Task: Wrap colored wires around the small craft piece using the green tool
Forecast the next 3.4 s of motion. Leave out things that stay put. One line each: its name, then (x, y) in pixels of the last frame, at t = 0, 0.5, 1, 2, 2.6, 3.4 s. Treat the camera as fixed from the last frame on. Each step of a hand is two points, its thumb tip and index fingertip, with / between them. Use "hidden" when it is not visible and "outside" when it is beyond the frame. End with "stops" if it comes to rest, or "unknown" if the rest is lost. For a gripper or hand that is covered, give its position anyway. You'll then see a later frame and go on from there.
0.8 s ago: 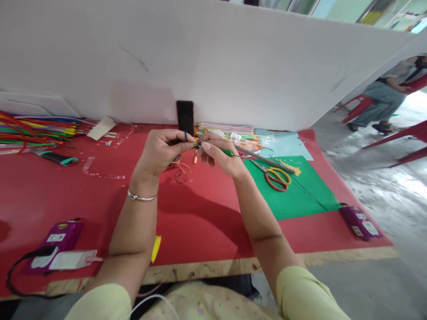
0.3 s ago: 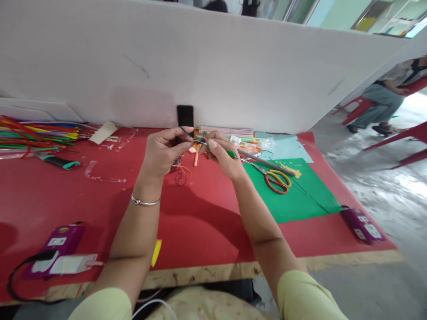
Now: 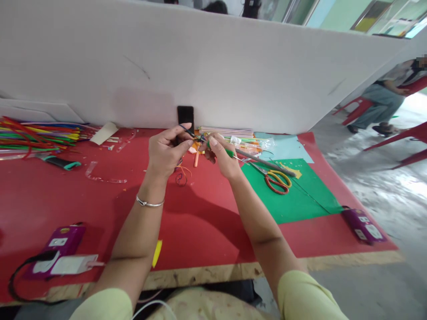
green-handled hook tool: (222, 148) (218, 149) (218, 150) (215, 150) (213, 154) (221, 154)
small craft piece with dark wires: (196, 140) (194, 141) (193, 140) (192, 138) (191, 140) (195, 155)
left hand: (195, 142)/(192, 129) (192, 145)/(192, 129) (193, 143)/(192, 125) (192, 140)/(191, 125) (193, 143)/(190, 124) (192, 156)/(198, 140)
right hand: (210, 138)/(200, 151) (211, 138)/(201, 152) (210, 138)/(197, 149) (206, 138)/(195, 150) (202, 144)/(196, 155) (209, 147)/(204, 161)

